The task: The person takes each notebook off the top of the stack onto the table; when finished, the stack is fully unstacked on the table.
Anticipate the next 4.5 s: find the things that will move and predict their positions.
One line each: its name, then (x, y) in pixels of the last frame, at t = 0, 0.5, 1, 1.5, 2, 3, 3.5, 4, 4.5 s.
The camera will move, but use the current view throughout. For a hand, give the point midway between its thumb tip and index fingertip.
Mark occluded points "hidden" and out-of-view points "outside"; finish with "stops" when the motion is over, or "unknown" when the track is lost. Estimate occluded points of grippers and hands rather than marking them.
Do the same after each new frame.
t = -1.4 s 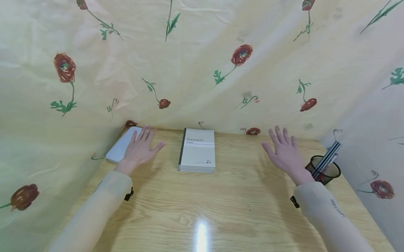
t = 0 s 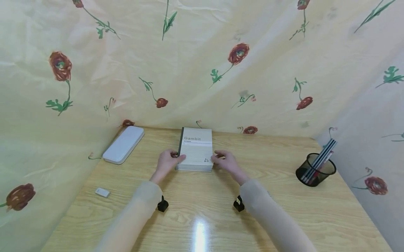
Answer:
gray Gambit notebook: (196, 146) (196, 146) (194, 145) (177, 144) (159, 144) (160, 150) stops
left hand: (188, 155) (188, 156) (182, 155) (165, 153) (148, 153) (149, 157) (149, 158) (152, 150) (180, 149)

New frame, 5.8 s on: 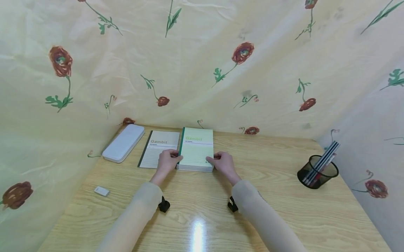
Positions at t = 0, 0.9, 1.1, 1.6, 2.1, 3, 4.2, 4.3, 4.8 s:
green Gambit notebook: (196, 147) (198, 147) (201, 147) (220, 144) (233, 148) (233, 154) stops
right hand: (216, 158) (219, 158) (222, 156) (242, 152) (255, 158) (254, 163) (237, 152) (233, 152) (217, 155)

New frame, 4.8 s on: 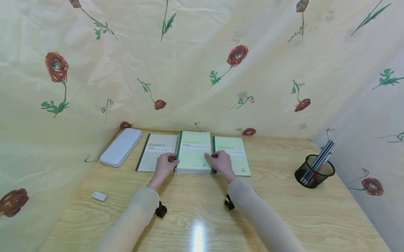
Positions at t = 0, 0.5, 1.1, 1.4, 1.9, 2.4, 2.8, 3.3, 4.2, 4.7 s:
green Gambit notebook: (194, 150) (194, 150) (195, 150) (197, 151) (203, 149) (223, 146) (246, 145) (263, 149) (266, 157) (265, 158)
right hand: (214, 157) (213, 158) (214, 157) (215, 157) (224, 153) (244, 150) (267, 149) (285, 153) (289, 162) (289, 166)

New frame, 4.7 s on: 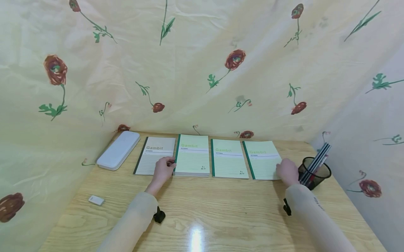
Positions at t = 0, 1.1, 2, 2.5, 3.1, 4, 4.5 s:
green Gambit notebook: (193, 154) (193, 154) (193, 154) (193, 154) (193, 154) (197, 154) (205, 157)

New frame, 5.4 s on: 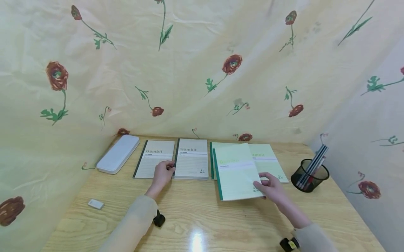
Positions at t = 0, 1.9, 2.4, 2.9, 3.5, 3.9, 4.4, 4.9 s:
green Gambit notebook: (237, 172) hidden hidden (286, 220) stops

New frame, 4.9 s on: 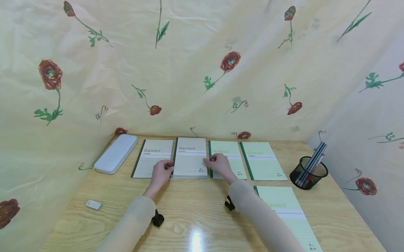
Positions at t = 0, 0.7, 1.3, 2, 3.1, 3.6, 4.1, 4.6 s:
gray Gambit notebook: (190, 157) (190, 157) (193, 156) (208, 168) (236, 212) (236, 217) stops
right hand: (213, 162) (208, 164) (212, 161) (228, 170) (260, 220) (259, 222) (260, 223) (262, 229)

